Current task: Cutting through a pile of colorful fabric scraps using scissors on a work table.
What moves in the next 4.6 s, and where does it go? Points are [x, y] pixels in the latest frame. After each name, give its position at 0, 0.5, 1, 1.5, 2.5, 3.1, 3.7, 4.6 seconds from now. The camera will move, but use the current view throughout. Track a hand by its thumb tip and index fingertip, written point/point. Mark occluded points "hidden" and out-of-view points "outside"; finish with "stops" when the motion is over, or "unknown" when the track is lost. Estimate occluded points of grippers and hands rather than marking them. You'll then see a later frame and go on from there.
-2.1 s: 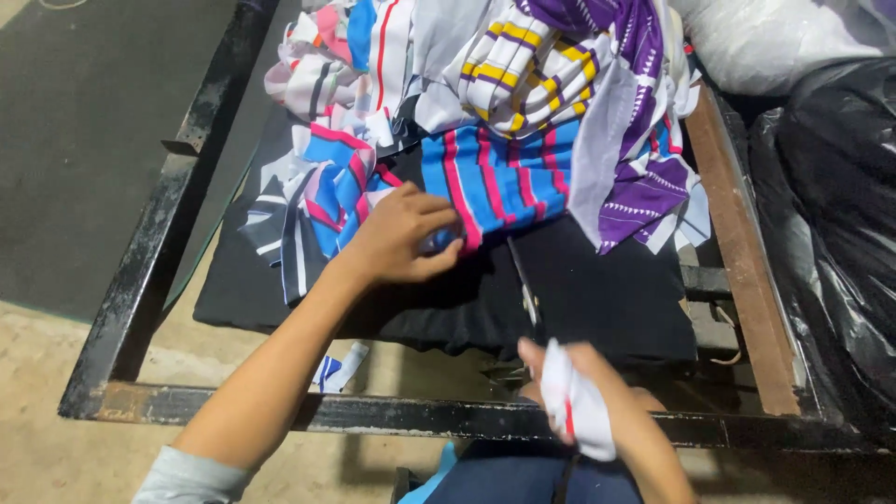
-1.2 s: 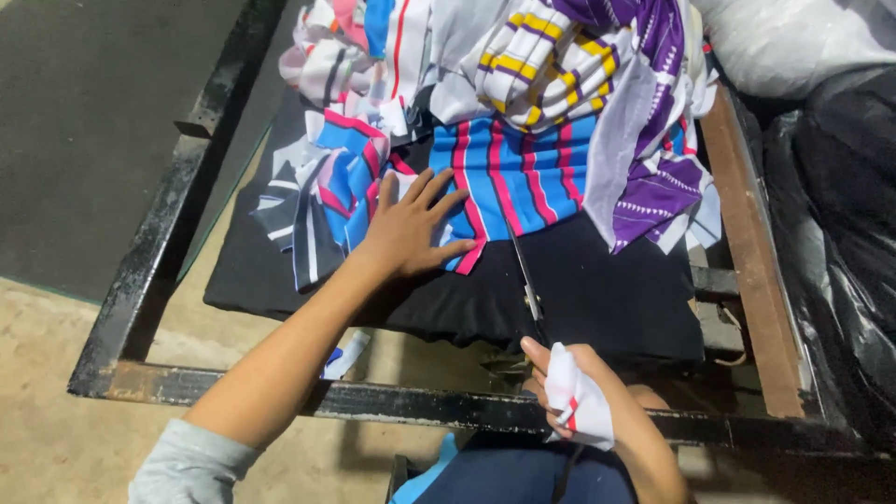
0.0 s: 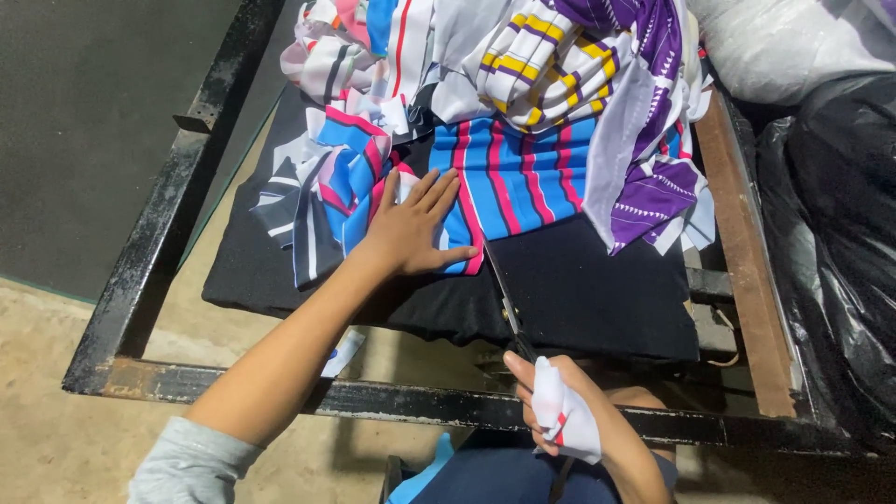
large black-handled scissors: [510, 314] [505, 314] [510, 311] [508, 307] [508, 304] [497, 275] [492, 267] [552, 298]
left hand: [477, 250]/[460, 178] [477, 251]/[458, 179] [477, 253]/[459, 177] [476, 254]/[458, 178] [476, 256]/[457, 178] [474, 257]/[456, 178] [474, 258]/[455, 178] [423, 204]/[447, 187]
right hand: [502, 353]/[544, 397] [500, 349]/[532, 398] [503, 349]/[537, 403] [496, 345]/[539, 383] [498, 340]/[537, 383] [486, 313]/[528, 356] [477, 300]/[517, 349] [535, 354]/[555, 391]

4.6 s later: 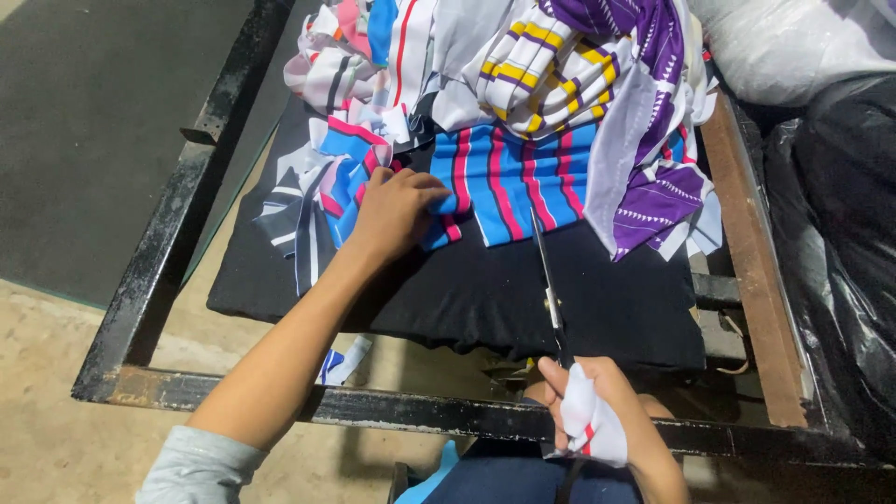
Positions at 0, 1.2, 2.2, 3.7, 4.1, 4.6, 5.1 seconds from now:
large black-handled scissors: [553, 305] [534, 312] [600, 342] [560, 323] [535, 328] [519, 318] [515, 317]
small blue and pink fabric piece: [438, 224] [351, 220] stops
left hand: [424, 213]/[448, 195] [488, 216]/[489, 208] [479, 245]/[483, 195] [475, 253]/[455, 181] [475, 255]/[444, 174] [474, 258]/[456, 180] [471, 259]/[453, 178]
right hand: [537, 362]/[557, 400] [539, 360]/[582, 392] [580, 398]/[621, 440] [553, 371]/[596, 405] [542, 372]/[583, 413] [519, 353]/[545, 405] [515, 355]/[549, 397]

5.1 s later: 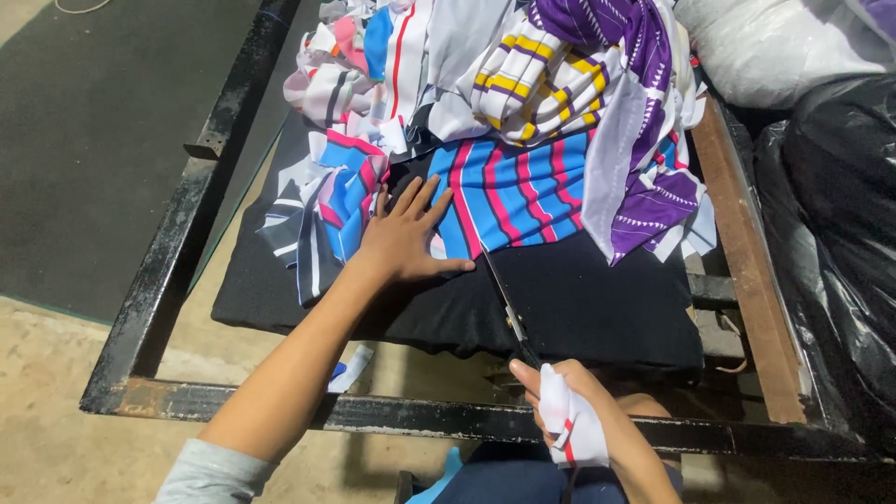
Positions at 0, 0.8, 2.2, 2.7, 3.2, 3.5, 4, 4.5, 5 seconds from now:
large black-handled scissors: [514, 322] [511, 313] [499, 291] [500, 297] [490, 283] [494, 291] [485, 273] [485, 269] [479, 263]
right hand: [514, 360]/[548, 400] [510, 356]/[563, 385] [487, 328]/[533, 368] [491, 334]/[529, 380] [479, 322]/[525, 366] [480, 328]/[521, 376] [503, 318]/[518, 337] [503, 312]/[507, 339] [483, 307]/[489, 327]

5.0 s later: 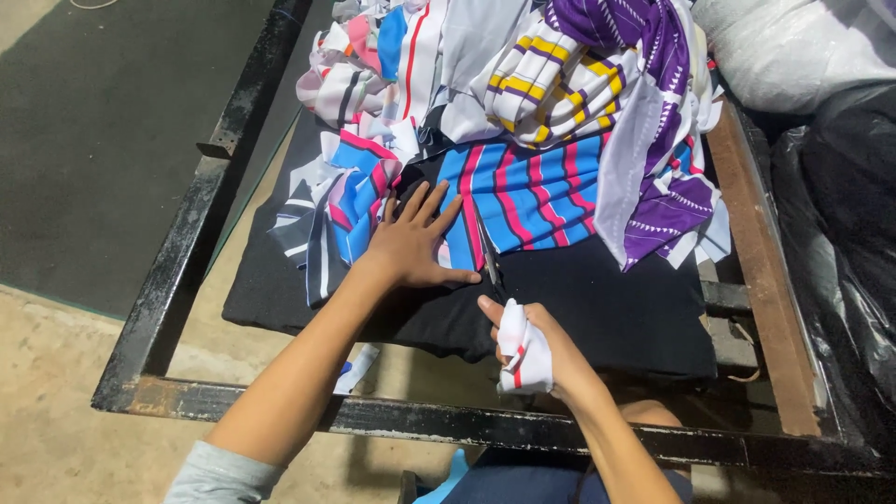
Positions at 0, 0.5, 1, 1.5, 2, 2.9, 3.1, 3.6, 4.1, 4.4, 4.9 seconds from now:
large black-handled scissors: [491, 266] [544, 314] [542, 234] [566, 354] [567, 325] [538, 330] [534, 318] [524, 310] [523, 316] [517, 309] [516, 309]
long blue fabric with pink stripes: [521, 196] [529, 194] [543, 177] [534, 209] [527, 207] stops
small blue and pink fabric piece: hidden [459, 255] [464, 229] [355, 236] stops
left hand: [479, 280]/[459, 198] [485, 229]/[467, 197] [481, 189]/[485, 182] [507, 239]/[507, 220] [478, 254]/[474, 195] [481, 259]/[455, 179] [480, 262]/[450, 178] stops
right hand: [495, 310]/[500, 330] [542, 368]/[574, 403] [523, 278]/[575, 306] [568, 404]/[562, 421] [550, 381]/[609, 421] [540, 375]/[585, 402] [535, 363]/[586, 395] [532, 357]/[584, 375] [516, 359]/[572, 399] [511, 347]/[557, 410] [512, 347]/[555, 398]

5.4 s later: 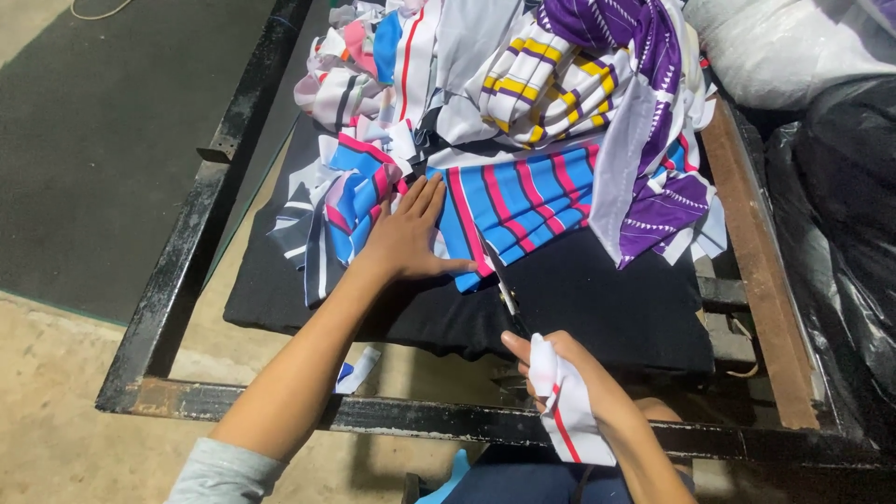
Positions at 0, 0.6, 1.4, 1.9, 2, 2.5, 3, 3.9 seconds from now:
large black-handled scissors: [507, 298] [507, 307] [497, 285] [493, 279] [492, 280] [491, 282] [484, 269] [482, 264]
left hand: [473, 268]/[445, 181] [472, 268]/[445, 181] [468, 250]/[448, 185] [467, 252]/[448, 185] [466, 252]/[448, 185] [466, 251]/[448, 185] [464, 254]/[447, 186] [459, 260]/[447, 189]
right hand: [522, 335]/[526, 356] [511, 353]/[543, 384] [492, 324]/[528, 359] [482, 315]/[523, 356] [483, 317]/[527, 358] [478, 317]/[517, 366] [474, 303]/[513, 345] [476, 296]/[499, 334]

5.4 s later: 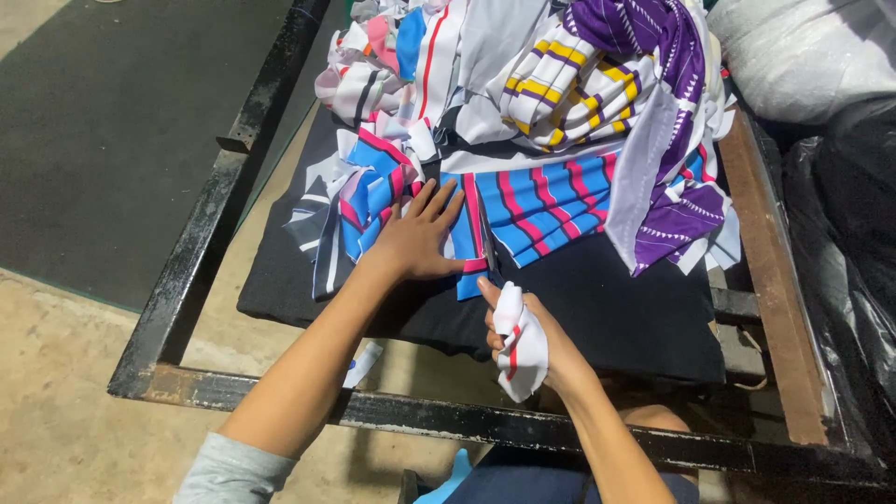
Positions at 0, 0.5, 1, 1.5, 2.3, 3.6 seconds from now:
large black-handled scissors: [491, 255] [487, 245] [485, 232] [482, 225] [488, 237] [476, 219]
left hand: [474, 262]/[462, 195] [473, 264]/[462, 196] [474, 264]/[464, 197] [469, 265]/[464, 198] [467, 225]/[463, 184] [468, 233]/[457, 187]
right hand: [505, 298]/[494, 318] [487, 287]/[494, 308] [467, 275]/[486, 289] [460, 249]/[483, 279] [482, 271]/[479, 304] [488, 247]/[474, 274]

